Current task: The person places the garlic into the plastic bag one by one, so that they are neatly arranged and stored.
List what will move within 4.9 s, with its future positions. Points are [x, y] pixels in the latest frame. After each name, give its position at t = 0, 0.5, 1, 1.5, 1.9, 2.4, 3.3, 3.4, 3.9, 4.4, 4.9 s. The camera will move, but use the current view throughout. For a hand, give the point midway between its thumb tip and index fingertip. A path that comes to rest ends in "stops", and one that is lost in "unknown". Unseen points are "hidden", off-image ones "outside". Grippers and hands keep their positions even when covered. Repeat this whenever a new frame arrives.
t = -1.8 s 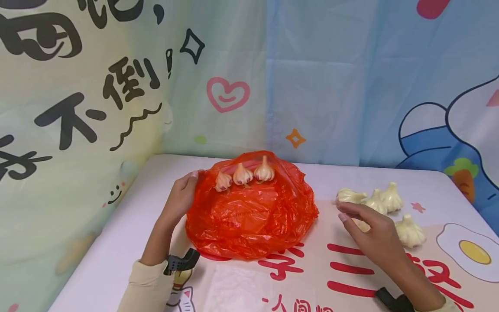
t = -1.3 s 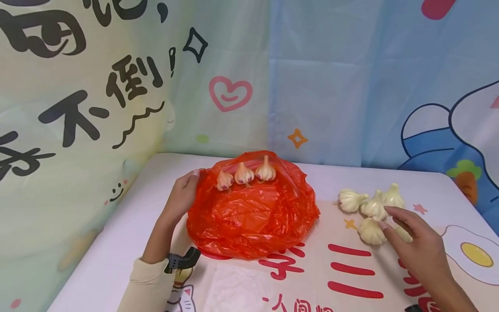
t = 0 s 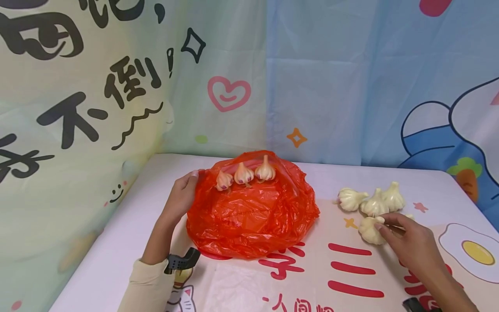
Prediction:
white garlic bulb: [372, 230] [371, 231] [358, 224] [333, 214] [313, 206] [288, 196] [254, 188] [252, 187] [240, 192] [230, 193] [227, 197]
right hand: [380, 221] [380, 217] [370, 209] [346, 202] [326, 192] [299, 182] [262, 176] [260, 176] [247, 180] [237, 182] [233, 187]

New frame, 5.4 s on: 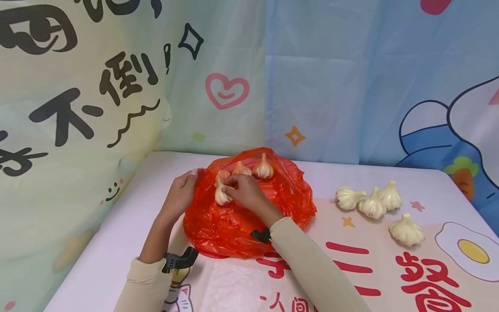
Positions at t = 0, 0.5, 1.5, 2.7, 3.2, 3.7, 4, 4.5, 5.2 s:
right hand: [230, 185] [232, 182] [257, 173] [316, 189] [349, 198] [397, 198] [406, 206] [406, 215] [403, 215]

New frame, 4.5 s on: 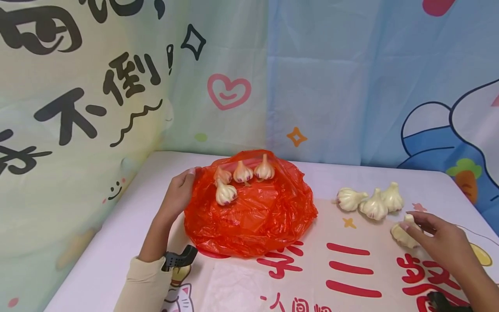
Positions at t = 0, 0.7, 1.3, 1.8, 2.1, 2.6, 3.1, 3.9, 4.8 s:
white garlic bulb: [405, 233] [402, 233] [387, 223] [375, 213] [363, 208] [344, 200] [326, 198] [295, 194] [262, 188]
right hand: [407, 217] [404, 217] [390, 208] [380, 195] [369, 191] [350, 184] [331, 182] [301, 180] [266, 176]

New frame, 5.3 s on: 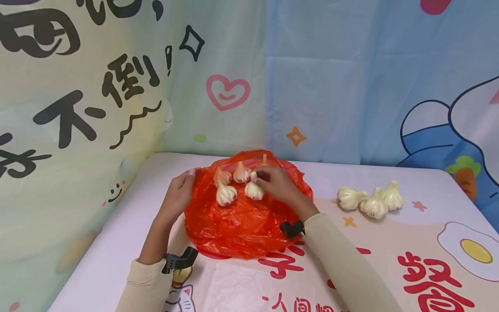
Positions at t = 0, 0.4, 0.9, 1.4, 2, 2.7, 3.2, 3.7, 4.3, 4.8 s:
right hand: [258, 176] [255, 175] [253, 180] [254, 180] [259, 179] [274, 186] [289, 191] [310, 196] [340, 208] [374, 199]

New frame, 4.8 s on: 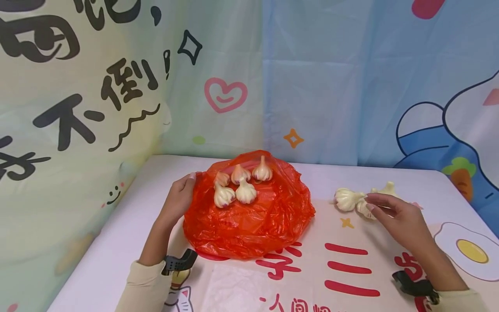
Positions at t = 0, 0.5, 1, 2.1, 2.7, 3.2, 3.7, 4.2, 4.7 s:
white garlic bulb: [367, 207] [367, 207] [368, 207] [373, 212] [362, 204] [344, 203] [327, 190] [312, 186] [284, 186]
right hand: [370, 200] [383, 192] [374, 194] [381, 196] [372, 190] [356, 188] [340, 176] [323, 172] [294, 173]

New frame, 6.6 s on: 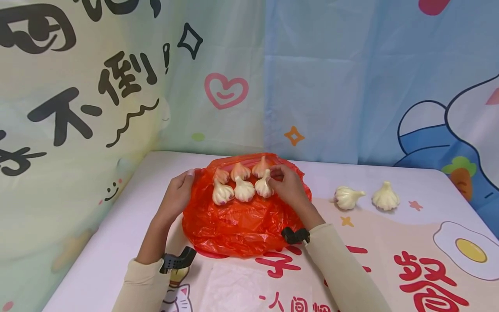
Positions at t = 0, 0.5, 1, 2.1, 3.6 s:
right hand: [274, 174] [275, 174] [279, 173] [292, 185] [361, 202]

